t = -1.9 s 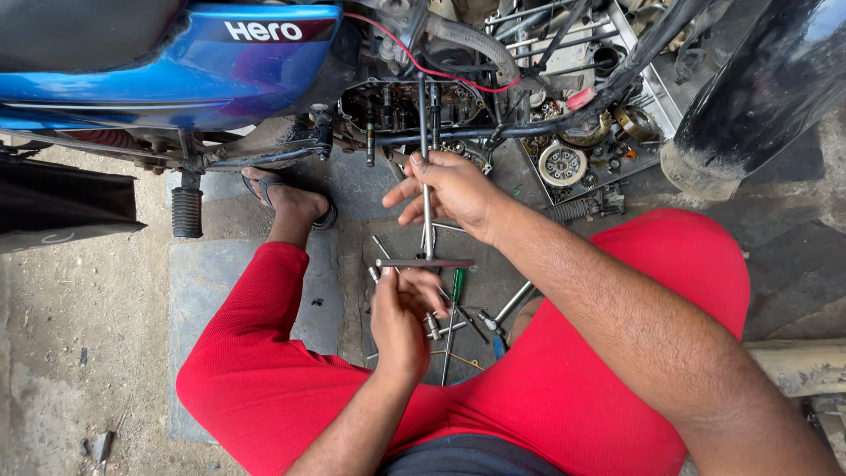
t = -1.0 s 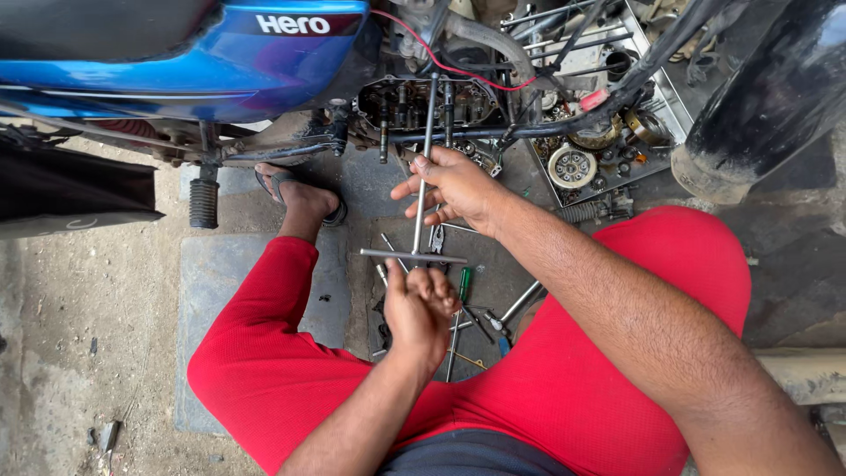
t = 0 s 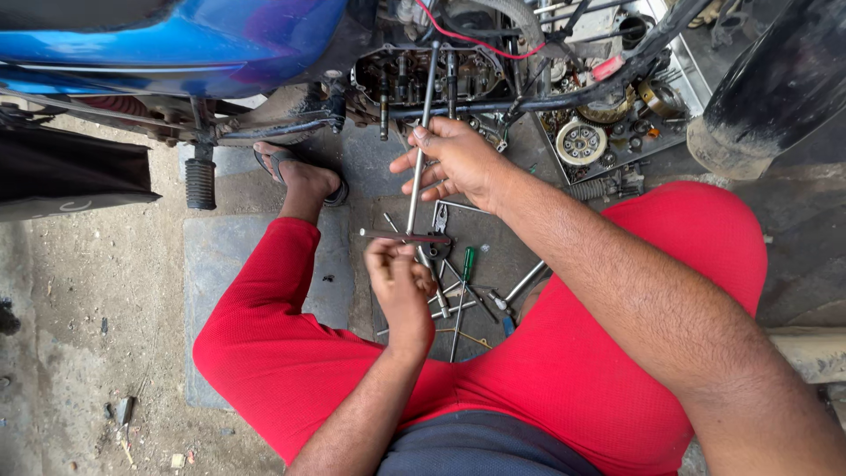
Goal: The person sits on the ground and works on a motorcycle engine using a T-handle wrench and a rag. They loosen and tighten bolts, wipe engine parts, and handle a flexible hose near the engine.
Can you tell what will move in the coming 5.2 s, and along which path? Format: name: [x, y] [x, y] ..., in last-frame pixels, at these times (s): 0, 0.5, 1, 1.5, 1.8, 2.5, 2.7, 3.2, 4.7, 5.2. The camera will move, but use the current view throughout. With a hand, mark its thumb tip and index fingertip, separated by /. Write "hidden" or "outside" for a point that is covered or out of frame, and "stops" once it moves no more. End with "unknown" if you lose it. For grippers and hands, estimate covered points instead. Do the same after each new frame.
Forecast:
steel T-handle wrench: [420, 148] [414, 146] [471, 153] [502, 145] [489, 144] [486, 139] [483, 143] [485, 152] [493, 156] [478, 157]
left hand: [381, 240]/[421, 251] [401, 250]/[421, 269] [469, 243]/[474, 244] [517, 224]/[505, 229] [489, 205]/[478, 190] [471, 257]/[468, 241] [472, 252]/[463, 244] [513, 219]/[523, 216] [482, 129]/[473, 113] [480, 82]/[472, 68]
right hand: [417, 132]/[410, 145] [417, 136]/[409, 143] [464, 158]/[460, 153] [499, 145]/[486, 139] [495, 242]/[493, 248] [493, 249]/[488, 253] [498, 249]/[504, 257] [479, 176]/[495, 182] [485, 160]/[470, 159] [469, 160]/[459, 171]

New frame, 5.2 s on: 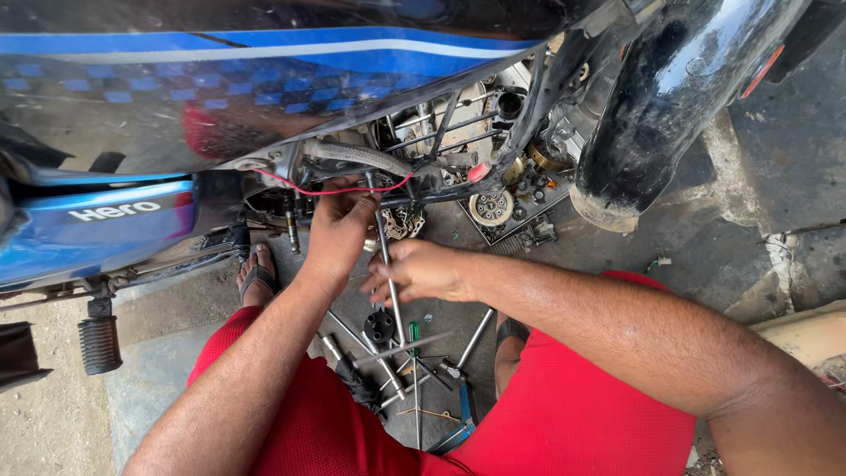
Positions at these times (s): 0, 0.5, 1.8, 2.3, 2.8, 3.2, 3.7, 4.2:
steel T-handle wrench: [386, 262] [388, 267] [401, 270] [418, 260] [398, 267] [395, 274] [420, 243] [407, 251]
left hand: [371, 197]/[362, 182] [374, 195]/[376, 192] [378, 183]/[387, 185] [372, 176]/[387, 182] [379, 155]/[385, 168] [376, 147]/[376, 167] [379, 146]/[375, 159] [392, 178]/[382, 188]
right hand: [377, 268]/[371, 276] [380, 271]/[375, 276] [386, 266]/[384, 269] [392, 251]/[389, 255] [377, 231]/[369, 244] [373, 238]/[374, 242] [398, 223]/[390, 220] [393, 231]/[393, 231]

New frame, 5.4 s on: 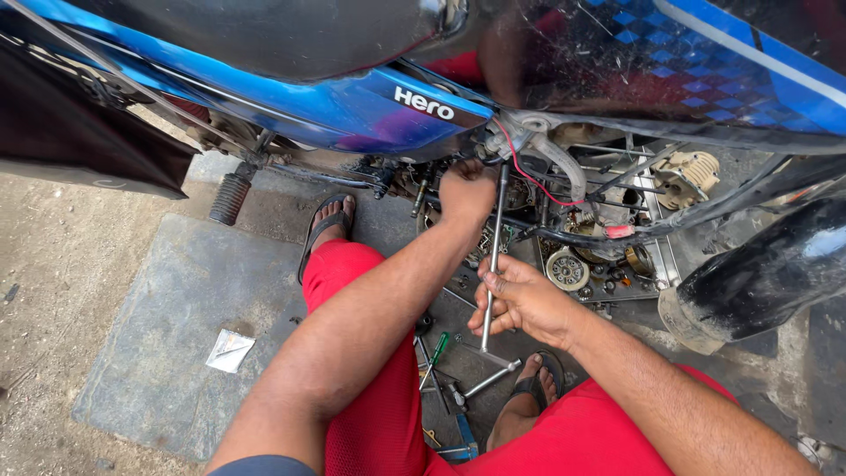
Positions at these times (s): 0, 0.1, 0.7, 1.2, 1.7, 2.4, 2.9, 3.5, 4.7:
steel T-handle wrench: [494, 260] [495, 253] [504, 275] [494, 270] [476, 253] [476, 252] [483, 257] [489, 257] [473, 307]
left hand: [494, 167]/[491, 166] [503, 165]/[503, 170] [506, 157]/[510, 162] [508, 167]/[512, 173] [499, 169]/[509, 167] [514, 176]/[510, 174] [520, 178]/[517, 175] [524, 183]/[515, 176] [490, 182]/[495, 191]
right hand: [489, 275]/[481, 277] [490, 267]/[483, 269] [505, 281]/[501, 284] [496, 281]/[490, 284] [483, 259]/[464, 253] [473, 259]/[468, 260] [482, 262]/[477, 261] [487, 254]/[479, 265] [473, 310]/[459, 323]

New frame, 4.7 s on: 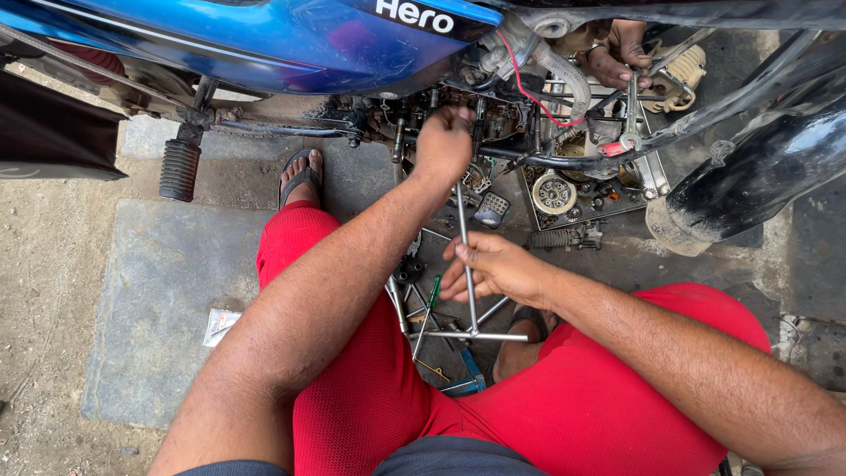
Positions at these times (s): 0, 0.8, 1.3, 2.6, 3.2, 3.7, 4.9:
steel T-handle wrench: [465, 245] [402, 274] [402, 274] hidden hidden hidden hidden
grey flexible hose with red wire: [575, 82] [575, 82] [575, 82] [579, 89] [547, 118] [535, 131] [531, 127]
small open-ended spanner: [632, 111] [632, 111] [632, 111] [586, 120] [627, 84] hidden hidden
left hand: [466, 107]/[472, 117] [519, 190]/[505, 188] [517, 222]/[512, 214] [600, 134]/[571, 79] [550, 130]/[532, 162] [554, 147]/[552, 163] [561, 142]/[555, 170]
right hand: [464, 248]/[451, 263] [528, 108]/[528, 102] [494, 210]/[479, 204] [633, 124]/[617, 124] [594, 125]/[583, 113] [581, 100]/[559, 78] [588, 86]/[611, 101]

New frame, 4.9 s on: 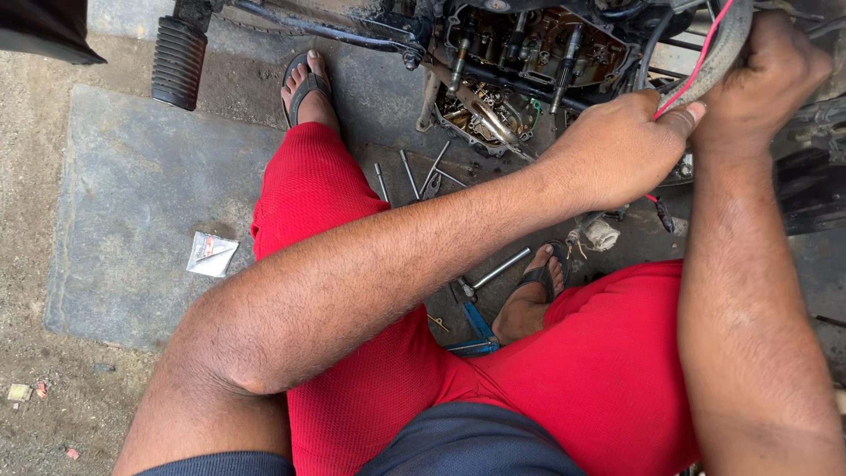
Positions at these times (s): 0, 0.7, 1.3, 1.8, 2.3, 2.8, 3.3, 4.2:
grey flexible hose with red wire: [701, 82] [723, 68] stops
small open-ended spanner: hidden [715, 13] [716, 11] [717, 1] outside hidden hidden [746, 31]
left hand: [699, 105]/[661, 136] [638, 23]/[587, 50] outside outside/[616, 3] outside outside outside outside/[636, 12]
right hand: [724, 31]/[741, 56] [724, 31]/[704, 29] [684, 52]/[668, 27] [698, 26]/[687, 14] outside/[712, 6] outside/[744, 11] outside outside/[722, 13]

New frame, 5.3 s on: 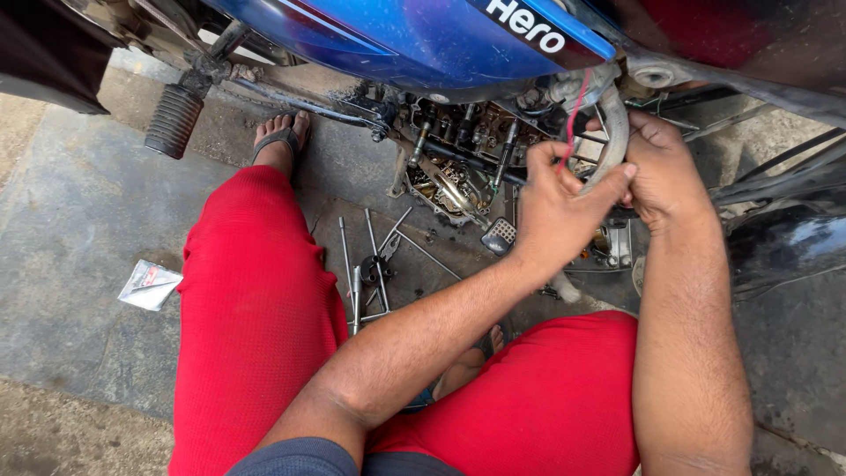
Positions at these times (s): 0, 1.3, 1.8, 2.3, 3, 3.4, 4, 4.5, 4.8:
grey flexible hose with red wire: [605, 169] [601, 154] [600, 161] [607, 161] [666, 218] [678, 189] [684, 185] [688, 196] [687, 196]
small open-ended spanner: [603, 126] [600, 144] [659, 125] [668, 107] [640, 125] [620, 132] [617, 139] [627, 138] [608, 152]
left hand: [622, 179]/[563, 156] [616, 181]/[597, 147] [620, 180]/[596, 133] [631, 181]/[602, 129] [710, 206]/[681, 190] [779, 369]/[789, 246] [803, 359]/[807, 256] [780, 347]/[775, 270] [758, 345]/[759, 276]
right hand: [614, 126]/[597, 126] [610, 129]/[592, 139] [672, 110]/[666, 129] [704, 99]/[683, 108] [655, 144]/[643, 121] [622, 144]/[621, 119] [629, 143]/[632, 114] [640, 139]/[634, 142] [620, 147]/[602, 164]

